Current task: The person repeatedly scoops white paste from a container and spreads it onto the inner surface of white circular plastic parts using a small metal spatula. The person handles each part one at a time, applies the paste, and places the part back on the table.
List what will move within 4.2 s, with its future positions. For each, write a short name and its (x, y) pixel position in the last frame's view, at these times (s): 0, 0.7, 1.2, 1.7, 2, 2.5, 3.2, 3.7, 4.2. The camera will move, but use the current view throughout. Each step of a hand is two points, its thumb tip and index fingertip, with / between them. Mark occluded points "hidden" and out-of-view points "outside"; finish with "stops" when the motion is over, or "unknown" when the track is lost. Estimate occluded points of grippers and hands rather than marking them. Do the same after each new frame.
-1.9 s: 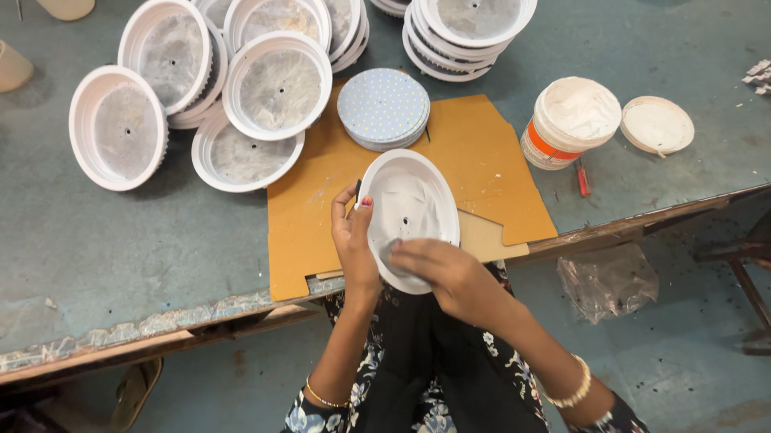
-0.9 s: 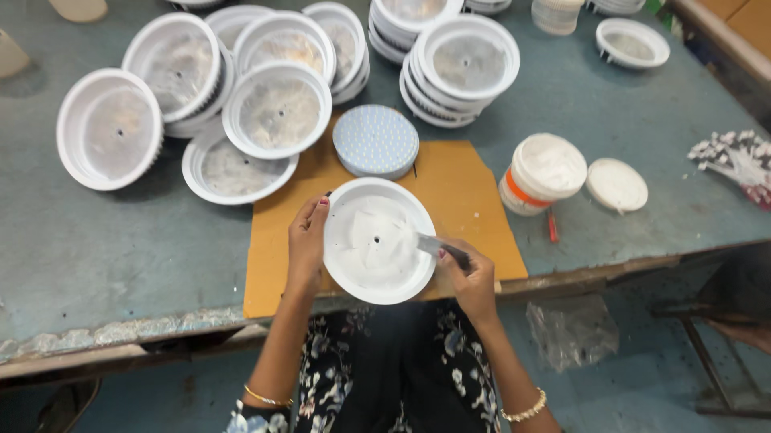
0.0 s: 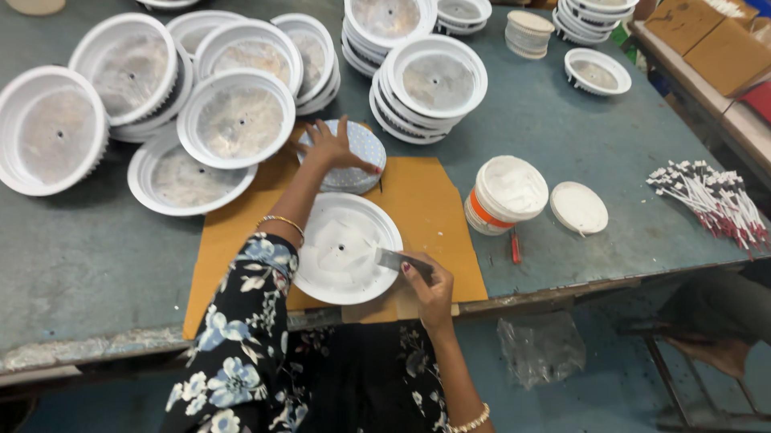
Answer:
small metal spatula: (400, 261) (401, 267) (510, 162) (497, 181) (503, 182) (521, 177) (527, 159) (508, 175) (521, 170)
round LED board with metal back: (346, 152) (353, 142) (291, 248) (284, 275) (280, 269) (304, 257) (331, 256) (317, 256) (304, 259)
left hand: (380, 175)/(343, 113) (388, 126)/(337, 82) (184, 245)/(269, 183) (200, 267)/(255, 220) (205, 265)/(257, 221) (235, 253)/(280, 220) (261, 245)/(312, 212) (243, 248)/(291, 215) (228, 256)/(282, 216)
right hand: (407, 265)/(400, 256) (408, 270)/(400, 261) (517, 165)/(512, 153) (511, 193)/(491, 177) (507, 198)/(504, 168) (511, 184)/(526, 165) (513, 164)/(526, 150) (511, 162)/(520, 158) (528, 172)/(530, 157)

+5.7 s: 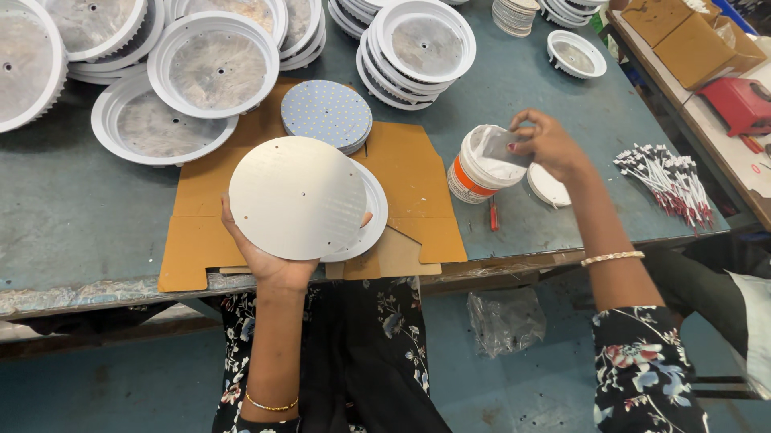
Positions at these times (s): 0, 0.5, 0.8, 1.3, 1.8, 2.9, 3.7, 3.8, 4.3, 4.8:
small metal spatula: (501, 146) (466, 126) (392, 156) (370, 203) (439, 197) (425, 221) (423, 248) (418, 249) (398, 265) (369, 224)
round LED board with metal back: (298, 197) (369, 208) (360, 206) (364, 217) (400, 213) (393, 238) (372, 232) (372, 232) (369, 230) (379, 238)
left hand: (223, 199)/(272, 168) (307, 192)/(354, 172) (301, 196)/(348, 174) (318, 216)/(355, 196) (390, 237)/(402, 193) (360, 219)/(404, 219) (330, 224)/(368, 209) (334, 225)/(373, 210) (353, 236)/(366, 201) (346, 230)/(384, 219)
right hand: (513, 149)/(514, 129) (481, 129)/(473, 107) (399, 164)/(391, 136) (390, 244)/(373, 214) (440, 199)/(435, 199) (431, 233)/(423, 214) (424, 260)/(411, 241) (418, 252)/(411, 237) (391, 266)/(395, 261) (389, 232)/(375, 215)

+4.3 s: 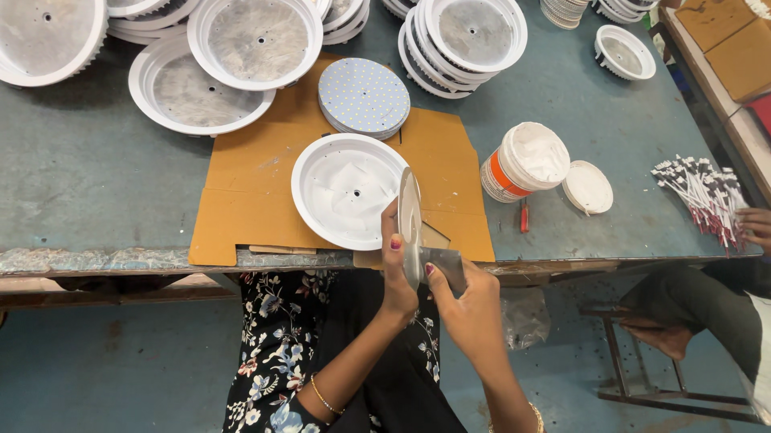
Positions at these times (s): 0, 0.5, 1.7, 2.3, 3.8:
small metal spatula: (435, 267) (414, 224) (437, 241) (437, 256) (419, 269)
round LED board with metal back: (410, 229) (414, 236) (409, 239) (416, 243) (406, 242)
left hand: (396, 235)/(406, 197) (382, 225)/(419, 216) (364, 219)/(412, 210) (372, 217)/(418, 209) (362, 211)/(411, 202)
right hand: (429, 268)/(431, 262) (433, 234)/(420, 215) (436, 249)/(424, 230) (440, 264)/(422, 242) (434, 280)/(420, 255)

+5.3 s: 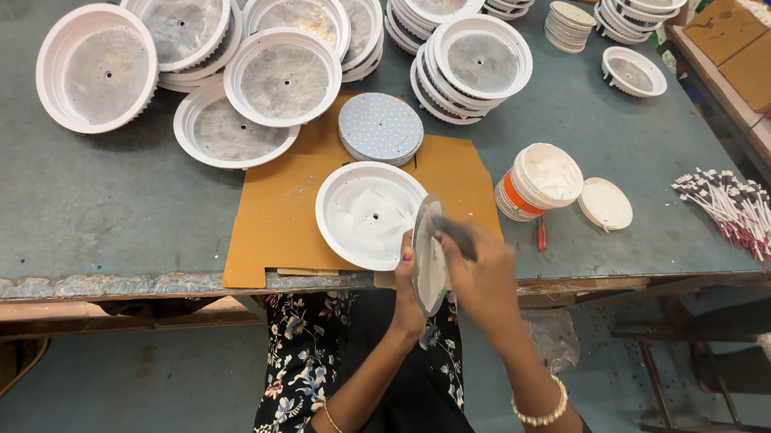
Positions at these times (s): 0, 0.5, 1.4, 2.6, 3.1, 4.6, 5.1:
white round plastic housing: (372, 215) (372, 215) (382, 217) outside outside hidden hidden
small metal spatula: (451, 233) (466, 268) (484, 216) (493, 211) (490, 212) (544, 159) (527, 172)
round LED board with metal back: (429, 255) (424, 253) (393, 216) outside outside hidden hidden
white round plastic housing: (283, 77) (283, 77) (283, 77) (283, 77) (283, 77) (378, 239) (379, 237)
left hand: (405, 255)/(437, 237) (378, 247)/(413, 227) (410, 230)/(392, 193) outside (227, 185)/(231, 173) (331, 235)/(329, 222) (330, 216)/(326, 209)
right hand: (444, 239)/(443, 222) (469, 281)/(456, 250) (490, 220)/(487, 216) (493, 214)/(497, 205) (489, 216)/(494, 206) (561, 164)/(546, 157) (547, 183)/(531, 177)

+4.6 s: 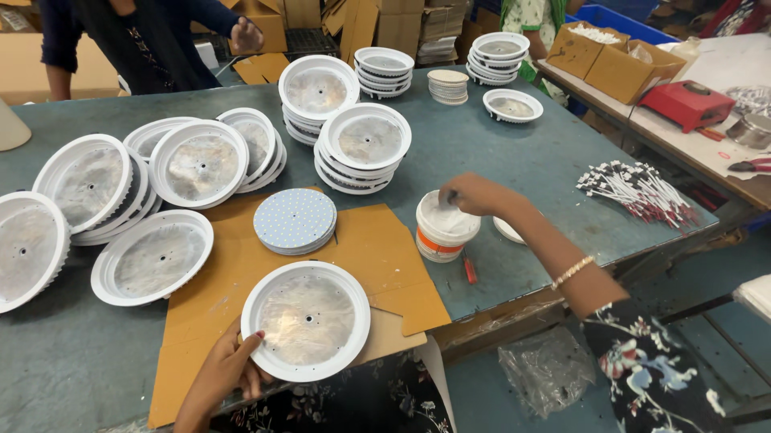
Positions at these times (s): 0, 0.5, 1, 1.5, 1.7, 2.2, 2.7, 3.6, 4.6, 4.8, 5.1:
small metal spatula: (447, 200) (443, 214) (447, 205) (447, 206) (453, 191) (407, 211) (353, 287) stops
left hand: (260, 332)/(260, 320) (255, 314)/(253, 308) (256, 311)/(252, 304) stops
right hand: (455, 201)/(441, 198) (457, 219)/(444, 217) (449, 211)/(431, 197) (446, 213)/(435, 191) (449, 195)/(451, 179) (408, 213)/(413, 190) (361, 234)/(368, 229) (270, 267)/(283, 261) (358, 235)/(335, 261) (404, 238)/(385, 249) (416, 280)/(421, 264)

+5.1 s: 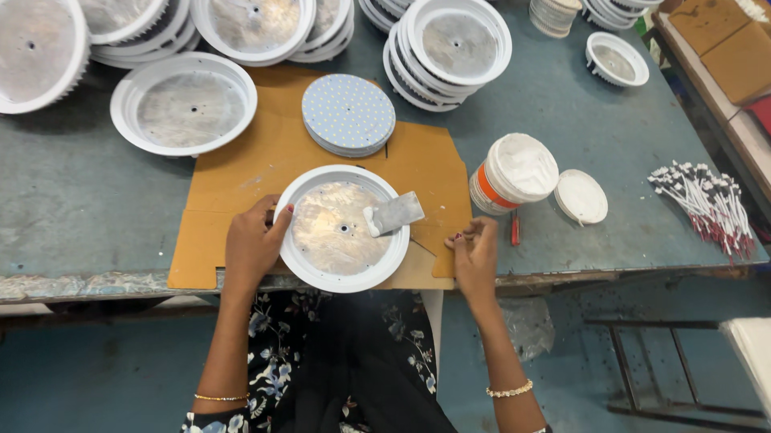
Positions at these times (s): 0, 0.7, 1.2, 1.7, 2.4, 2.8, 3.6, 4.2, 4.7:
small metal spatula: (394, 214) (394, 214) (394, 214) (394, 214) (394, 214) (394, 214) (394, 214) (380, 211) (361, 216)
left hand: (290, 206)/(287, 200) (289, 206)/(286, 201) (289, 207)/(287, 202) (288, 208)/(285, 201) (280, 210)/(275, 202) (279, 211)/(277, 202) (281, 209)/(278, 202) (283, 198)/(281, 224) (288, 199)/(278, 223)
right hand: (460, 231)/(471, 217) (494, 257)/(495, 245) (483, 253)/(484, 233) (455, 244)/(447, 226) (455, 251)/(456, 226) (430, 236)/(437, 227) (438, 230)/(434, 226) (388, 210)/(396, 202) (359, 251)/(350, 227)

